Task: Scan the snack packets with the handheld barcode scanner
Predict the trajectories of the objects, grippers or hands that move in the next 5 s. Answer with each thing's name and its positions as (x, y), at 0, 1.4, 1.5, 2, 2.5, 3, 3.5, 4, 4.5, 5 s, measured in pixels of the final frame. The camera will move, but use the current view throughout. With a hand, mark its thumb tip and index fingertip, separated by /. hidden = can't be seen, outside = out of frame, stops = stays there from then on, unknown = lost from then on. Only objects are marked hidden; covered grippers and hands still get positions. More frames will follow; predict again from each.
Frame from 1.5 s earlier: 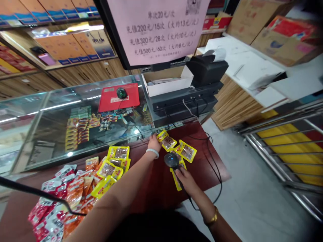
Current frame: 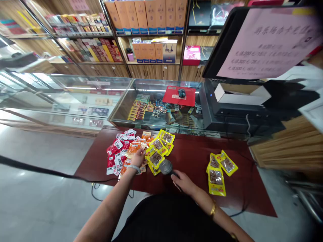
handheld barcode scanner: (167, 167) (225, 186) (225, 186) (223, 182) (198, 171) (178, 167) (201, 171) (223, 182) (211, 171) (194, 169)
yellow snack packet: (155, 158) (171, 165) stops
yellow snack packet: (216, 181) (215, 178) (215, 178) (216, 179) (184, 167) (159, 160) (156, 157) stops
yellow snack packet: (214, 162) (214, 162) (214, 162) (214, 162) (214, 162) (214, 162) (214, 162) (217, 164) (194, 166) (164, 161)
left hand: (147, 152)/(146, 154) (213, 173)/(213, 165) (212, 173)/(211, 168) (209, 172)/(208, 169) (181, 165)/(179, 162) (154, 158)/(151, 155) (185, 162)/(185, 159) (213, 165)/(210, 163) (189, 165)/(186, 165) (162, 162)/(159, 162)
right hand: (171, 175)/(171, 177) (231, 197)/(224, 199) (232, 197)/(224, 200) (230, 194)/(222, 195) (206, 181)/(202, 184) (184, 177)/(182, 178) (207, 181)/(205, 186) (229, 193)/(222, 195) (218, 181)/(212, 184) (201, 179)/(199, 183)

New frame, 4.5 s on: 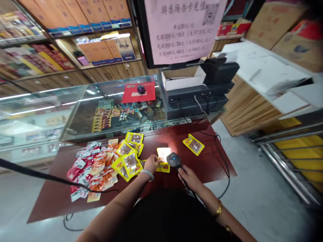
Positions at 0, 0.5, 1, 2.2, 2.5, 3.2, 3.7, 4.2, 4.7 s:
handheld barcode scanner: (174, 160) (159, 164) (170, 161) (172, 161) (156, 163) (167, 157) (196, 152) (180, 156) (176, 158)
yellow snack packet: (163, 160) (131, 166) (135, 158) (150, 165) (150, 165) (150, 165) (150, 165) (151, 164) (163, 158)
yellow snack packet: (194, 144) (194, 144) (194, 144) (160, 150) (144, 155) (153, 148) (187, 132) (191, 133) (191, 133)
left hand: (160, 160)/(158, 161) (131, 168)/(128, 169) (143, 162)/(145, 160) (153, 148)/(150, 152) (136, 155)/(133, 159) (148, 146)/(145, 151) (180, 131)/(178, 134) (152, 164)/(150, 155) (159, 154)/(159, 152)
right hand: (178, 168)/(178, 172) (165, 172)/(166, 175) (175, 170)/(175, 174) (177, 170)/(177, 174) (161, 171)/(162, 175) (172, 164)/(171, 168) (200, 160)/(197, 164) (185, 163)/(185, 168) (181, 166)/(181, 171)

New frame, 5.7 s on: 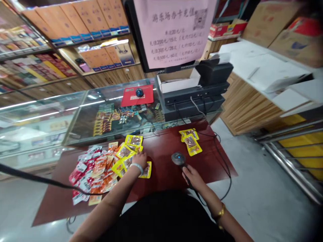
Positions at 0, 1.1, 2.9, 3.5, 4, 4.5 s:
handheld barcode scanner: (178, 159) (176, 161) (168, 167) (174, 165) (180, 162) (179, 163)
yellow snack packet: (145, 169) (145, 169) hidden (173, 150) (178, 151) (181, 150)
yellow snack packet: (129, 163) (165, 158) (183, 154) stops
left hand: (148, 164)/(148, 157) (164, 157)/(164, 157) unknown
right hand: (182, 168)/(184, 172) (179, 169)/(179, 172) (171, 176)/(171, 178) (178, 174)/(175, 173) (185, 171)/(181, 170) (182, 172)/(180, 174)

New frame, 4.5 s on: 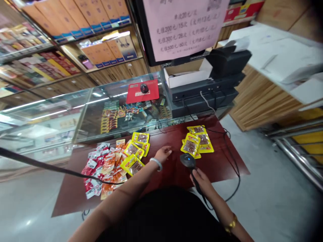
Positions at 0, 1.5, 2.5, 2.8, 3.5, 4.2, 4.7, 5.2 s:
handheld barcode scanner: (188, 161) (185, 157) (178, 158) (169, 162) (173, 164) (187, 155) (194, 158) (174, 162)
yellow snack packet: (132, 165) (174, 142) (188, 137) stops
yellow snack packet: (134, 150) (134, 150) (131, 152) (130, 153) (136, 153) (180, 149) (193, 144) (193, 144)
left hand: (171, 152)/(170, 147) (172, 145)/(169, 143) (138, 156)/(131, 151) (134, 154)/(124, 154) (137, 154)/(133, 150) (176, 149)/(174, 144) (172, 149)/(170, 143) (134, 180)/(124, 174)
right hand: (192, 170)/(189, 171) (190, 166)/(187, 168) (184, 167)/(186, 172) (173, 170)/(176, 174) (178, 173)/(179, 176) (194, 165)/(188, 165) (199, 166)/(195, 168) (178, 170)/(181, 175)

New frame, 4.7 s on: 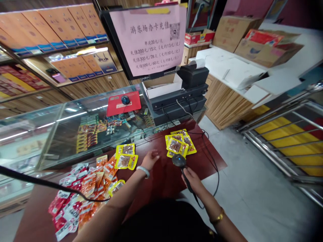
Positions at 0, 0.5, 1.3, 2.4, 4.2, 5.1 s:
handheld barcode scanner: (179, 161) (161, 170) (158, 172) (173, 167) (160, 172) (190, 170)
yellow snack packet: (116, 188) (117, 197) (146, 175) (176, 146) stops
yellow snack packet: (127, 161) (127, 161) (127, 161) (127, 161) (150, 172) (191, 160)
left hand: (159, 156)/(156, 151) (121, 200)/(109, 195) (147, 177)/(141, 176) (136, 163)/(129, 161) (150, 176)/(149, 175) (186, 162)/(187, 158)
right hand: (183, 168)/(182, 171) (166, 176)/(169, 181) (165, 179)/(165, 183) (178, 174)/(176, 176) (166, 179)/(165, 182) (194, 181)/(189, 178)

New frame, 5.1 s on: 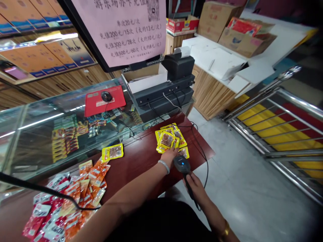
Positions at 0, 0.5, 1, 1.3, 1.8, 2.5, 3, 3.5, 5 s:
handheld barcode scanner: (182, 164) (154, 168) (152, 170) (153, 170) (154, 169) (163, 168) (167, 166) (166, 167) (119, 174)
yellow snack packet: (113, 152) (113, 152) (116, 152) (123, 159) (141, 168) (150, 167) (152, 167) (158, 161) (147, 169)
left hand: (178, 156)/(178, 152) (135, 155)/(133, 151) (118, 154)/(114, 150) (125, 162)/(116, 158) (139, 168)/(136, 166) (147, 167)/(145, 165) (153, 166)/(150, 166) (162, 168)/(162, 166) (115, 173)/(115, 177)
right hand: (186, 174)/(182, 171) (159, 177)/(158, 176) (156, 178)/(158, 181) (157, 178)/(157, 179) (159, 177)/(157, 177) (169, 176)/(167, 177) (173, 173)/(171, 174) (173, 174)/(171, 174) (121, 184)/(130, 184)

